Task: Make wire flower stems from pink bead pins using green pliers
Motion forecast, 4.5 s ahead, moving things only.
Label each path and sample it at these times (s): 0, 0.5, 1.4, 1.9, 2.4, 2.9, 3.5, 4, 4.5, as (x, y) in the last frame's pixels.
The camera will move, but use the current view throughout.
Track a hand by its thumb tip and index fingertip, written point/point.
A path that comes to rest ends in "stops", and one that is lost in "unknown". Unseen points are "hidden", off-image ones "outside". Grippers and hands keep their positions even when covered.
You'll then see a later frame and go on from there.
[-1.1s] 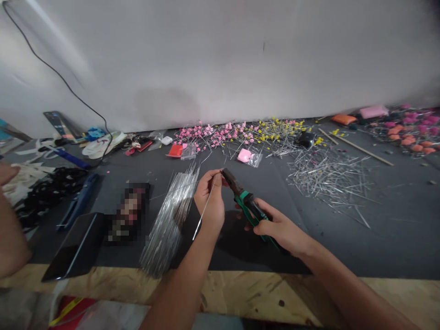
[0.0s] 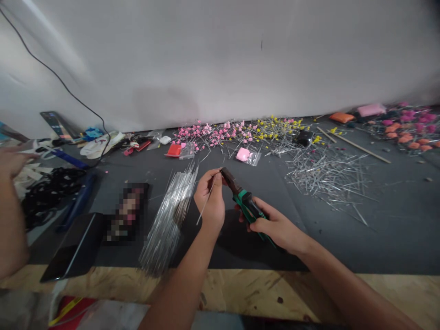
thin silver wire: (208, 197) (207, 199) (216, 181) (216, 176) (217, 172) (217, 167) hidden hidden hidden
left hand: (219, 176)/(219, 172) (219, 176)/(219, 172) (225, 176)/(219, 169) (246, 190)/(249, 185) (254, 195)/(248, 187) (255, 194)/(249, 187) (234, 179)/(223, 167) (233, 181)/(225, 171) (224, 173)/(222, 176)
right hand: (252, 227)/(239, 210) (252, 226)/(238, 208) (250, 220)/(240, 207) (253, 219)/(239, 202) (249, 227)/(239, 224) (252, 226)/(243, 223) (252, 219)/(242, 228) (257, 221)/(247, 233) (248, 226)/(238, 228)

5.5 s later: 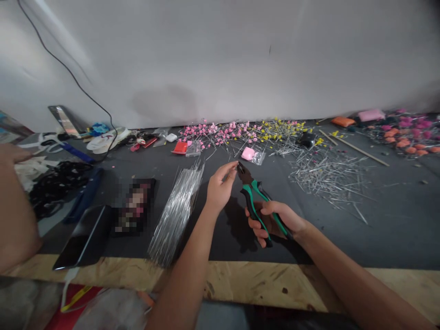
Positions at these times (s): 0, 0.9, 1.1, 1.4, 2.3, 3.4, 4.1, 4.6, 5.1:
green-handled pliers: (254, 194) (250, 197) (250, 197) (249, 198) (247, 200) (246, 200) stops
thin silver wire: (230, 168) (218, 167) (215, 164) (204, 165) (208, 171) (213, 173) (222, 167) (225, 164) (219, 167)
left hand: (237, 171)/(238, 164) (229, 168)/(225, 165) (229, 168)/(224, 164) (229, 168)/(228, 161) (234, 172)/(236, 168) (235, 173)/(231, 167) (235, 171)/(235, 164) (235, 169)/(237, 164) (232, 169)/(233, 164)
right hand: (261, 212)/(249, 213) (259, 224)/(249, 221) (259, 225)/(248, 221) (257, 226)/(246, 221) (255, 228)/(246, 224) (254, 227)/(245, 223) (256, 225)/(244, 218) stops

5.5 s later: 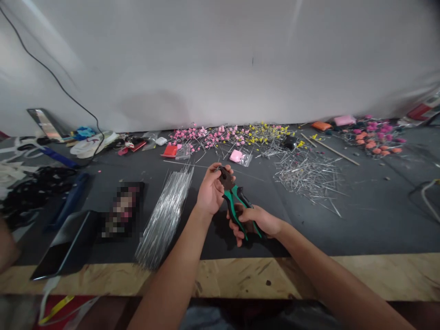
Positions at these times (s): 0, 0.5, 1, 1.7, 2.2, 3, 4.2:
green-handled pliers: (233, 197) (238, 194) (248, 204) (242, 192) stops
thin silver wire: (209, 168) (226, 174) hidden hidden (218, 181) (216, 179) (221, 178)
left hand: (220, 173)/(219, 167) (228, 176)/(225, 174) (249, 165)/(261, 162) (233, 163)/(232, 159) (227, 166)/(226, 163) (230, 164)/(230, 156) (228, 166)/(227, 166)
right hand: (240, 220)/(230, 216) (235, 213)/(235, 217) (236, 210)/(237, 213) (235, 207)/(234, 211) (236, 210)/(236, 210) (241, 218)/(234, 211) (246, 216)/(233, 211)

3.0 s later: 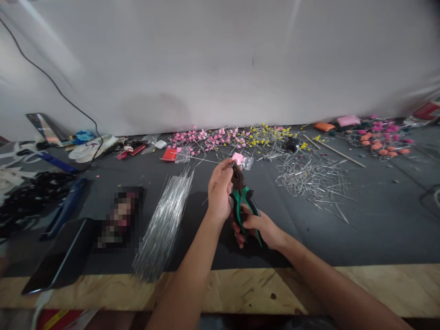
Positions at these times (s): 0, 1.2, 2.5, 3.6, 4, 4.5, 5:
green-handled pliers: (242, 197) (244, 198) (236, 206) (238, 202) (243, 197) (241, 197) (239, 199)
thin silver wire: (217, 185) (223, 184) hidden (226, 178) (226, 187) (224, 175) (223, 172)
left hand: (231, 169)/(231, 161) (230, 171)/(229, 171) (215, 165)/(215, 167) (233, 171)/(232, 175) (233, 175)/(232, 164) (228, 175)/(232, 165) (221, 171)/(229, 165)
right hand: (244, 226)/(236, 218) (250, 225)/(236, 219) (245, 235)/(231, 228) (244, 228)/(232, 220) (247, 224)/(234, 216) (246, 225)/(235, 216) (245, 229)/(233, 220)

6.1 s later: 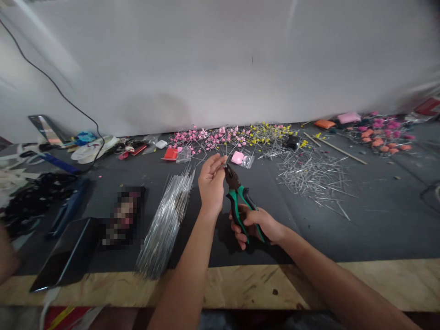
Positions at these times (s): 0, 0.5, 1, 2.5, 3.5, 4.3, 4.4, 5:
thin silver wire: (224, 159) (232, 173) (214, 162) hidden (194, 169) stops
left hand: (223, 169)/(219, 156) (234, 169)/(225, 163) (237, 172)/(234, 159) (221, 167)/(231, 163) (231, 168)/(225, 156) (232, 166)/(224, 162) (231, 165)/(225, 160) (235, 169)/(230, 155)

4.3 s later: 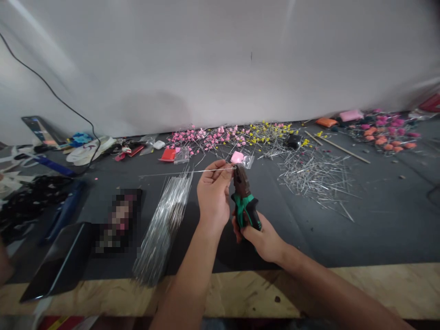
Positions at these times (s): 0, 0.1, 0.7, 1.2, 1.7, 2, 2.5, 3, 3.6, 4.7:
thin silver wire: (191, 171) (191, 171) (192, 171) (192, 175) (198, 171) (202, 162) (195, 166) (194, 164) (186, 176) (190, 169)
left hand: (231, 168)/(223, 164) (230, 167)/(223, 161) (234, 171)/(229, 157) (230, 172)/(233, 163) (240, 180)/(234, 163) (236, 176)/(235, 163) (223, 170)/(225, 167) (226, 170)/(221, 162) (217, 164)/(218, 161) (223, 169)/(225, 163)

